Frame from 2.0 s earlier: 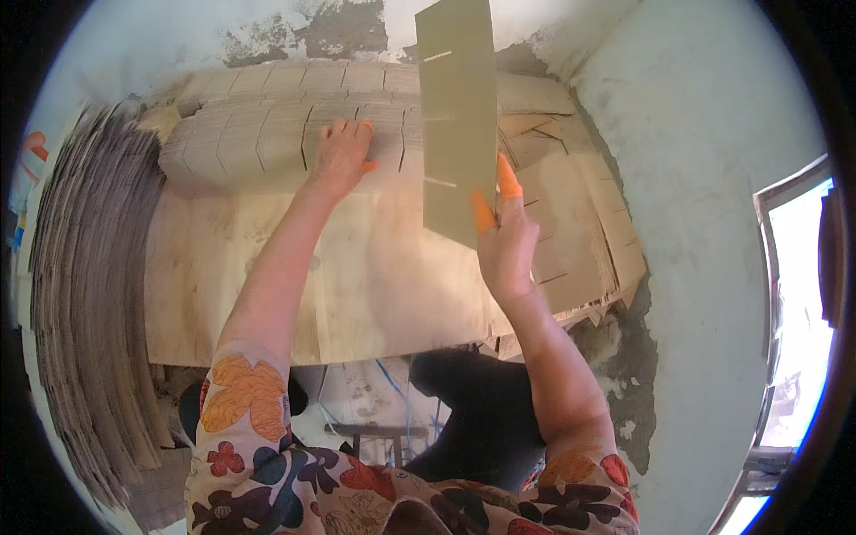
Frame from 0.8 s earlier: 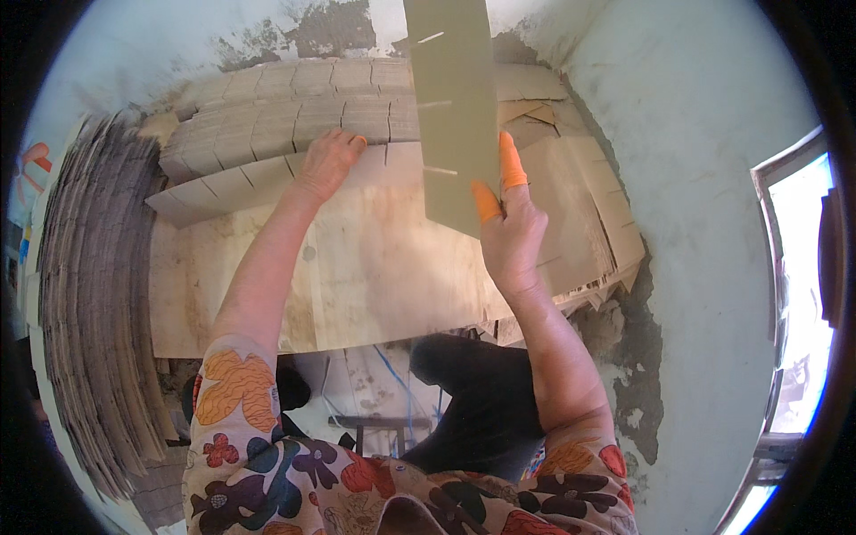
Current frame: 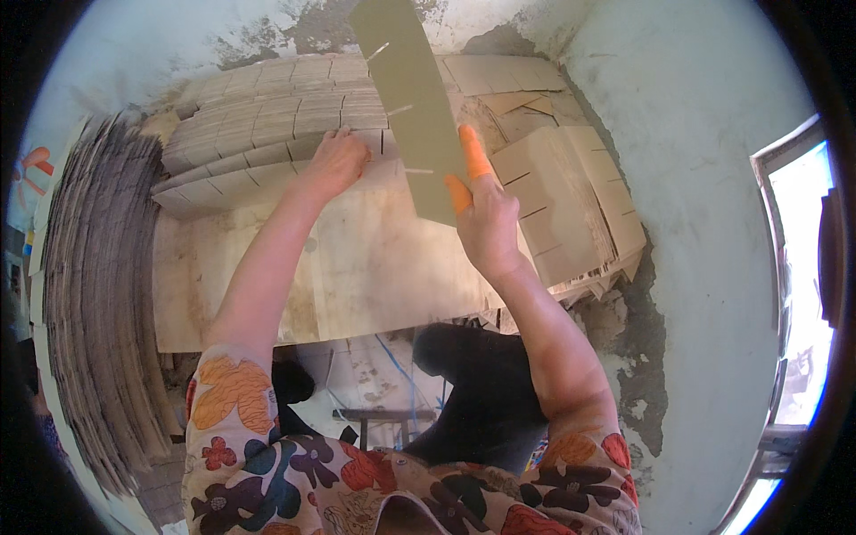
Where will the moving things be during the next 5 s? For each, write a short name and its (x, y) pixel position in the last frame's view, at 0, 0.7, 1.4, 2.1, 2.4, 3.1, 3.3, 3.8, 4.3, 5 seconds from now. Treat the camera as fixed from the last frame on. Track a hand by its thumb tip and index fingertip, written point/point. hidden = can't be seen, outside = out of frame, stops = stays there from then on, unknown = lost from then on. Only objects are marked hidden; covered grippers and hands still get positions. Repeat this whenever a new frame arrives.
short slotted cardboard strip: (412, 107) (415, 106) (402, 126) (405, 118) (395, 114) (418, 128) (419, 133) (406, 136) (407, 136) (422, 194)
long slotted cardboard strip: (288, 181) (300, 213) (313, 244) (365, 244) (361, 246) (372, 267) (384, 262) (381, 270) (378, 279) (379, 300)
long slotted cardboard strip: hidden (294, 163) (294, 163) (285, 160) (274, 182) (351, 218) (367, 210) (358, 220) (355, 224) (347, 252)
long slotted cardboard strip: hidden hidden hidden hidden (275, 154) (275, 154) (287, 154) (281, 157) (278, 168) (276, 214)
left hand: (352, 168)/(357, 168) (382, 189)/(381, 186) (407, 219)/(399, 214) (344, 144)/(347, 139) (351, 148)/(350, 143) (378, 134)/(353, 120) (362, 143)/(352, 110) (346, 130)/(344, 128) (353, 130)/(353, 126) (355, 183)/(349, 168)
right hand: (451, 181)/(473, 131) (447, 195)/(460, 141) (446, 214)/(448, 160) (445, 216)/(451, 146) (442, 217)/(443, 149) (466, 236)/(467, 174) (464, 240)/(469, 179) (456, 246)/(456, 183) (468, 248)/(462, 185) (486, 252)/(462, 206)

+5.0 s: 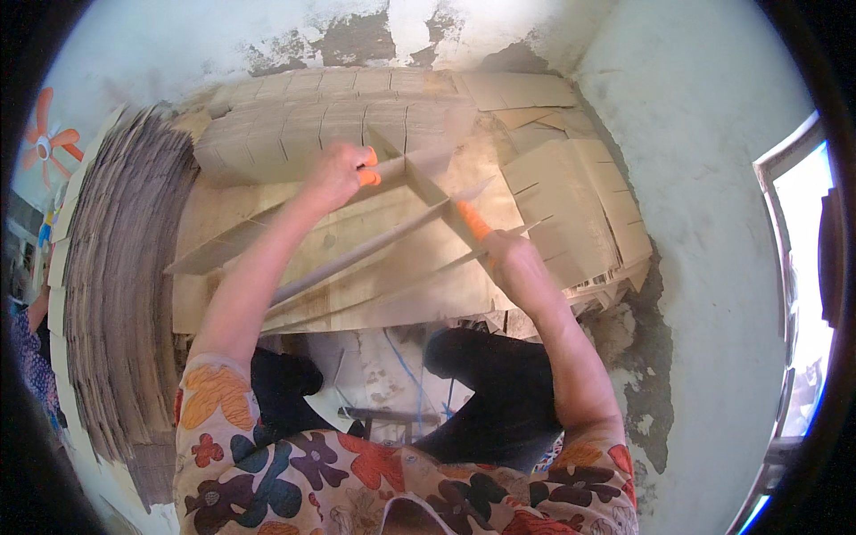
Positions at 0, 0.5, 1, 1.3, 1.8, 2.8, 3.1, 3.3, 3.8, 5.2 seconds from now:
short slotted cardboard strip: (431, 194) (451, 242) stops
long slotted cardboard strip: (388, 290) (347, 297) (335, 304) (328, 297) (328, 294) (340, 290) (347, 293) stops
long slotted cardboard strip: (361, 249) (321, 263) (321, 263) (321, 263) (321, 263) (321, 263) (313, 265) stops
long slotted cardboard strip: (297, 211) (295, 230) stops
short slotted cardboard strip: (562, 214) (562, 214) (560, 211) (557, 204) (562, 203) (413, 230) (410, 239) (409, 228) (397, 224) (404, 251)
short slotted cardboard strip: hidden hidden hidden hidden hidden (554, 247) (554, 247) (554, 247) (554, 247) (554, 203)
left hand: (371, 184)/(366, 170) (316, 305)/(299, 272) (254, 346)/(227, 317) (239, 347)/(215, 332) (241, 346)/(221, 334) (333, 324)/(317, 291) (348, 305)/(329, 302) (349, 306)/(332, 302) (326, 243)/(313, 231) (235, 341)/(216, 326)
right hand: (490, 251)/(467, 206) (562, 228)/(591, 191) (581, 248)/(602, 223) (593, 226)/(610, 218) (598, 216)/(611, 214) (491, 251)/(487, 201) (479, 261)/(467, 215) (473, 253)/(464, 212) (462, 248)/(448, 207) (583, 234)/(600, 218)

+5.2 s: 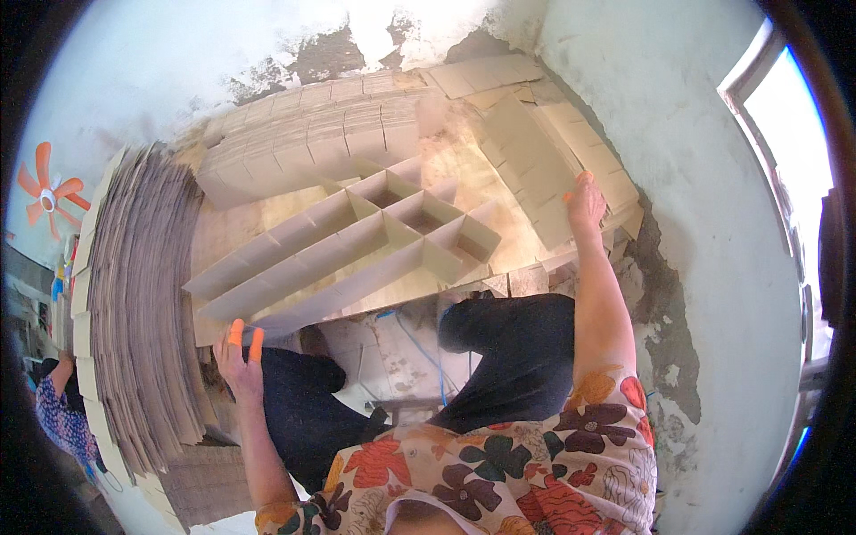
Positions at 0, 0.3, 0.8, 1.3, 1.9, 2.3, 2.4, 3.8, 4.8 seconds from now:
short slotted cardboard strip: (532, 167) (449, 125) (335, 218) (334, 216) (335, 229) (356, 249) stops
short slotted cardboard strip: hidden hidden (519, 186) (519, 186) (519, 186) (519, 186) (519, 186) (344, 197) (307, 236)
left hand: (255, 337)/(237, 324) (295, 318)/(274, 298) (353, 286)/(344, 276) (350, 282)/(344, 276) (352, 282)/(346, 277) (357, 283)/(350, 270) (352, 285)/(339, 265) (315, 303)/(305, 287) (322, 295)/(315, 291)
right hand: (569, 193)/(582, 175) (509, 158)/(514, 116) (412, 229)/(390, 183) (404, 230)/(380, 187) (394, 239)/(363, 210) (408, 257)/(380, 229) (437, 197)/(430, 172) (395, 206)/(377, 154) (336, 233)/(315, 211)

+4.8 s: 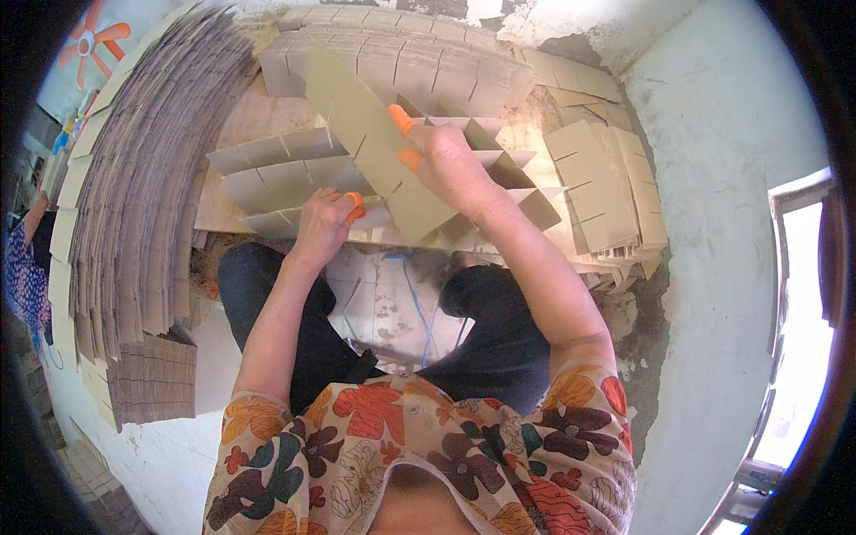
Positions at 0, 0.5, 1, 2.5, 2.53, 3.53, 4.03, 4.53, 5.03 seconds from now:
long slotted cardboard strip: (381, 225) (380, 225) (387, 218) (356, 224) (353, 225) (370, 224) (406, 211) (406, 211) (352, 227)
short slotted cardboard strip: (374, 147) (353, 152) (373, 183) hidden hidden hidden (372, 186) (372, 186) hidden
short slotted cardboard strip: (591, 185) (591, 185) (591, 185) (325, 148) (320, 153) (329, 192) stops
short slotted cardboard strip: hidden hidden hidden (593, 186) (593, 186) (593, 186) (593, 186) (644, 133) (298, 139)
left hand: (361, 213)/(357, 206) (364, 214)/(357, 207) (365, 212)/(361, 197) (309, 218)/(304, 209) (308, 218)/(303, 210) (311, 214)/(308, 207) (276, 226)/(259, 199) (277, 219)/(262, 197) (284, 228)/(269, 208)
right hand: (413, 155)/(401, 125) (395, 182)/(391, 175) (398, 181)/(392, 172) (395, 181)/(376, 129) (389, 181)/(370, 131) (362, 181)/(369, 177) (596, 214)/(622, 195) (631, 181)/(652, 172) (348, 179)/(323, 102)

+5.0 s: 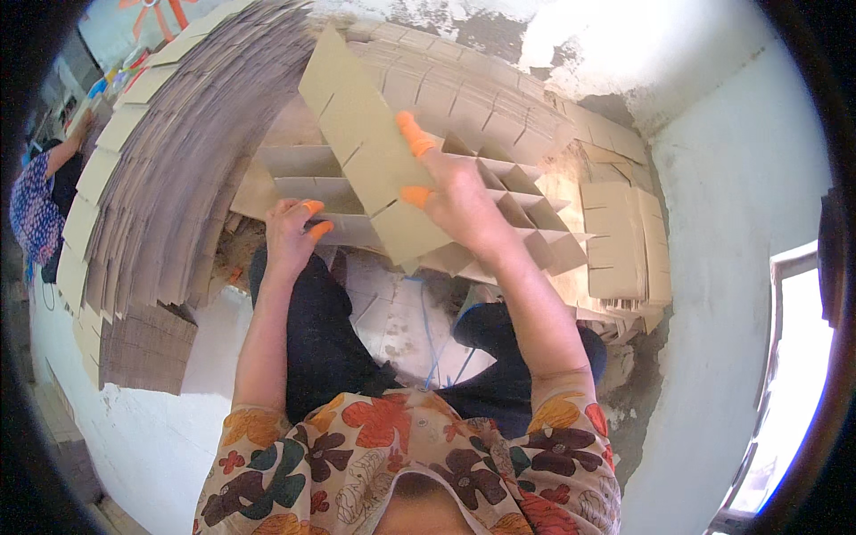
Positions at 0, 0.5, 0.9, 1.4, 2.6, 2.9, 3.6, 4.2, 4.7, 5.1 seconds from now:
long slotted cardboard strip: (395, 241) (417, 245) (411, 244) (407, 239) hidden hidden hidden hidden hidden hidden
short slotted cardboard strip: (374, 147) (332, 165) (322, 170) (331, 202) hidden hidden hidden hidden hidden hidden
short slotted cardboard strip: (613, 241) (613, 241) (613, 241) (613, 241) (613, 241) (613, 241) (613, 241) (613, 237) (600, 150) (590, 129)
left hand: (328, 227)/(318, 205) (327, 224)/(324, 217) (333, 226)/(328, 216) (335, 231)/(329, 202) (175, 114)/(177, 83) (126, 141)/(118, 125) (345, 257)/(336, 233) (347, 259)/(342, 240) (438, 165)/(435, 140) (487, 130)/(493, 108)
right hand: (415, 195)/(409, 120) (362, 189)/(358, 157) (355, 197)/(352, 181) (378, 172)/(381, 150) (608, 191)/(623, 161) (628, 231)/(634, 219) (615, 271)/(646, 262) (626, 271)/(640, 268) (624, 203)/(646, 181) (587, 187)/(622, 158)

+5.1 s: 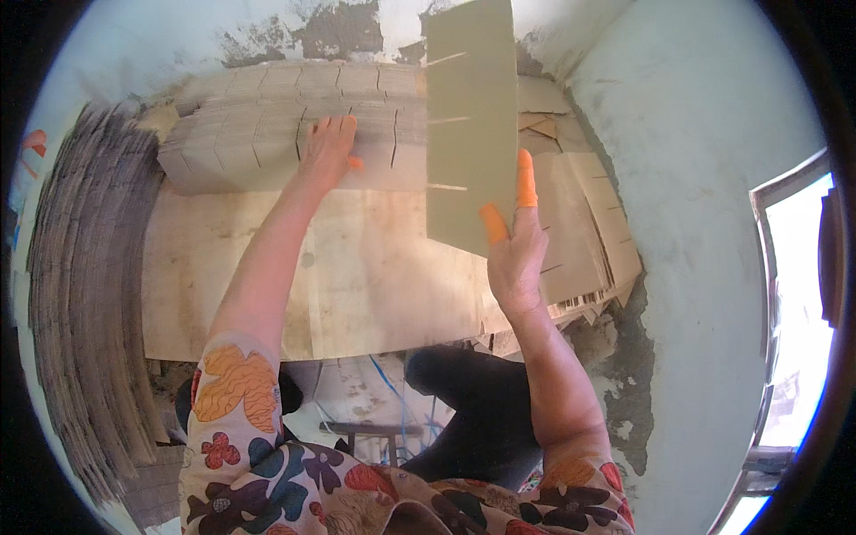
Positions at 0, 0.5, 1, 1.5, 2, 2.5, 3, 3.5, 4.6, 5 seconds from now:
short slotted cardboard strip: (472, 127) (456, 127) (425, 131) (439, 137) (431, 137) (423, 134) (409, 138) (407, 153) (417, 140) (411, 149)
long slotted cardboard strip: (294, 166) (291, 186) (303, 247) (361, 266) (378, 253) (373, 256) (369, 269) (365, 272) (379, 279) (379, 289)
long slotted cardboard strip: hidden hidden (299, 163) (299, 163) (299, 163) (286, 183) (281, 212) (293, 231) (364, 231) (365, 242)
long slotted cardboard strip: hidden hidden hidden hidden hidden hidden (292, 164) (292, 164) (277, 161) (271, 165)
left hand: (354, 158)/(350, 129) (360, 170)/(365, 167) (390, 217)/(394, 213) (410, 239)/(393, 215) (354, 144)/(356, 133) (371, 159)/(371, 157) (363, 165)/(367, 163) (382, 193)/(365, 182) (344, 141)/(344, 138) (349, 139)/(346, 133)
right hand: (492, 207)/(532, 152) (478, 209)/(515, 154) (467, 219)/(491, 164) (462, 237)/(475, 184) (465, 229)/(474, 179) (462, 233)/(470, 173) (460, 243)/(456, 182) (459, 249)/(452, 193) (472, 256)/(467, 201) (471, 262)/(465, 204)

